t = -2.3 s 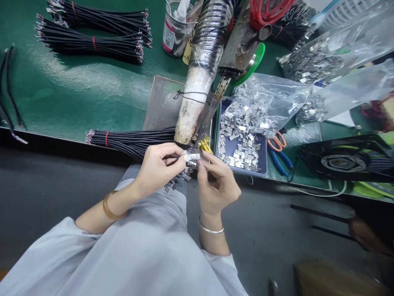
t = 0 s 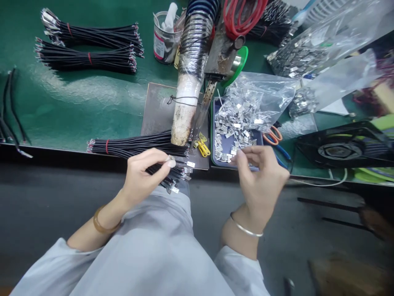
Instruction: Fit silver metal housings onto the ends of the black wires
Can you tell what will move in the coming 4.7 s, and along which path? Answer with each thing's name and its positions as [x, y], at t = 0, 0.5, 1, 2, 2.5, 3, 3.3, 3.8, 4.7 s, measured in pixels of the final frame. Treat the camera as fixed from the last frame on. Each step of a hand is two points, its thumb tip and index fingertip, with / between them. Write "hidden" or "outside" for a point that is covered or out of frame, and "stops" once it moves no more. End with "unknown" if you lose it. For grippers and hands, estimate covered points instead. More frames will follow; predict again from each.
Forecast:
silver metal housing: hidden hidden [200, 157] [197, 155] [192, 163] [191, 161] [194, 153] stops
left hand: [171, 160]/[172, 166] [174, 154]/[177, 159] [181, 159]/[183, 166] [185, 161]/[184, 168] [185, 163]/[186, 166] [184, 157]/[187, 163] [184, 154]/[187, 161] stops
right hand: [234, 152]/[239, 154] [230, 142]/[233, 143] [202, 161]/[201, 166] [201, 163]/[196, 161] [195, 169]/[195, 169] [189, 166]/[189, 170] [192, 163]/[190, 169] [191, 162]/[188, 165] [191, 158]/[190, 161]

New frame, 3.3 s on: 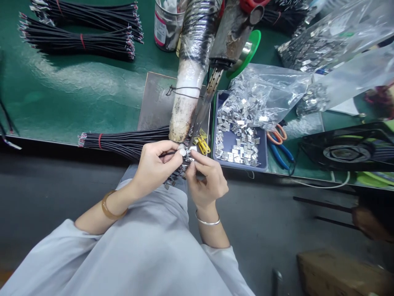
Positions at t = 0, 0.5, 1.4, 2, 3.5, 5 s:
silver metal housing: [192, 150] [193, 149] [192, 150] [190, 154] [189, 159] hidden
left hand: [182, 152]/[185, 159] [182, 149]/[185, 159] [182, 151]/[187, 158] [181, 155]/[188, 157] [182, 160]/[183, 168] [177, 159]/[174, 168]
right hand: [190, 161]/[187, 168] [189, 160]/[186, 163] [189, 156]/[188, 159] [188, 159]/[189, 166] [218, 166]/[223, 161] [199, 154]/[198, 159]

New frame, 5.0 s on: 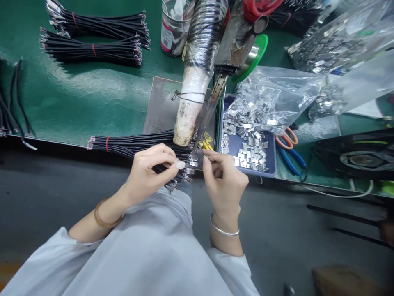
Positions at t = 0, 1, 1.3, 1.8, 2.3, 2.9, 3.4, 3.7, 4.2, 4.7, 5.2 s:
silver metal housing: hidden hidden hidden hidden hidden [224, 164] [197, 162] [198, 156] [202, 156] [195, 157] [193, 155]
left hand: [181, 162]/[178, 171] [182, 161]/[182, 161] [183, 161]/[183, 165] [183, 165]/[185, 170] [183, 160]/[182, 161] [185, 162]/[185, 165] [184, 164]/[185, 169] [185, 162]/[186, 167] [184, 163]/[187, 167] [185, 159]/[190, 164] [185, 156]/[191, 159]
right hand: [204, 157]/[203, 162] [251, 142]/[254, 146] [237, 133]/[237, 134] [263, 145]/[254, 145] [233, 145]/[235, 146] [226, 158]/[232, 168] [198, 165]/[195, 167] [199, 162]/[196, 164] [204, 163]/[202, 164] [194, 170]/[192, 175] [196, 163]/[195, 167]

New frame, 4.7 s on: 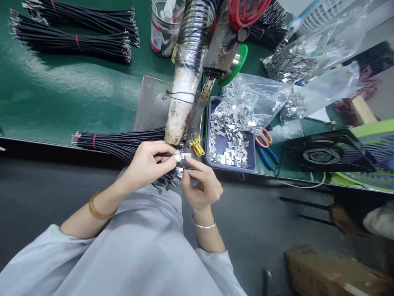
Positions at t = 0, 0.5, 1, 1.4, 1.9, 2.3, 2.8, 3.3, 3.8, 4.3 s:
right hand: [185, 168]/[183, 173] [186, 162]/[186, 165] [186, 166]/[184, 172] [186, 167]/[184, 174] [186, 161]/[185, 167] [185, 160]/[184, 165] [186, 159]/[186, 165] [186, 162]/[187, 170] [186, 160]/[184, 163] [185, 164]/[184, 165]

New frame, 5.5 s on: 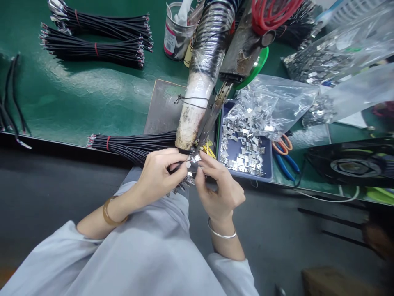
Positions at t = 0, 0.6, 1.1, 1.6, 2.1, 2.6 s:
silver metal housing: [196, 158] [193, 169] [192, 168] [189, 166] [196, 162] [198, 157]
left hand: [184, 162]/[187, 173] [184, 168]/[187, 175] [184, 170]/[180, 182] [185, 168]/[185, 177] [185, 164]/[186, 174] [186, 159]/[189, 169]
right hand: [199, 166]/[197, 172] [198, 165]/[199, 170] [198, 164]/[197, 168] [189, 167]/[189, 172] [199, 168]/[200, 170] [195, 162]/[195, 168]

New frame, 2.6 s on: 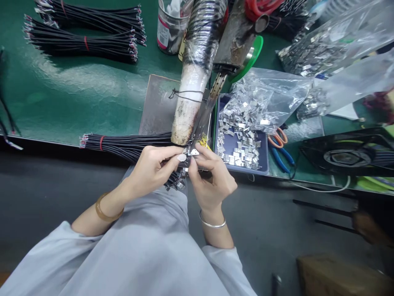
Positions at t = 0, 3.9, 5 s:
bundle of black wires: [129, 147] [142, 146] [142, 146]
white charging cable: [328, 191] [328, 191] [286, 210]
left hand: [182, 155]/[185, 164] [194, 224]/[181, 224] [229, 169]/[245, 186]
right hand: [191, 158]/[191, 163] [247, 164]/[251, 165] [266, 239]/[258, 232]

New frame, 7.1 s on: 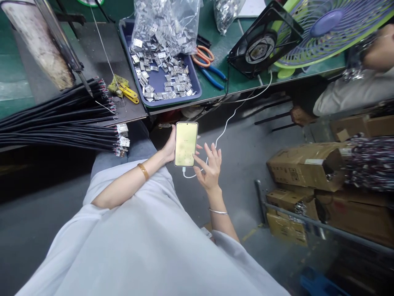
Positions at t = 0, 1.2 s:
right hand: [192, 164]/[189, 156] [181, 169]/[179, 157]

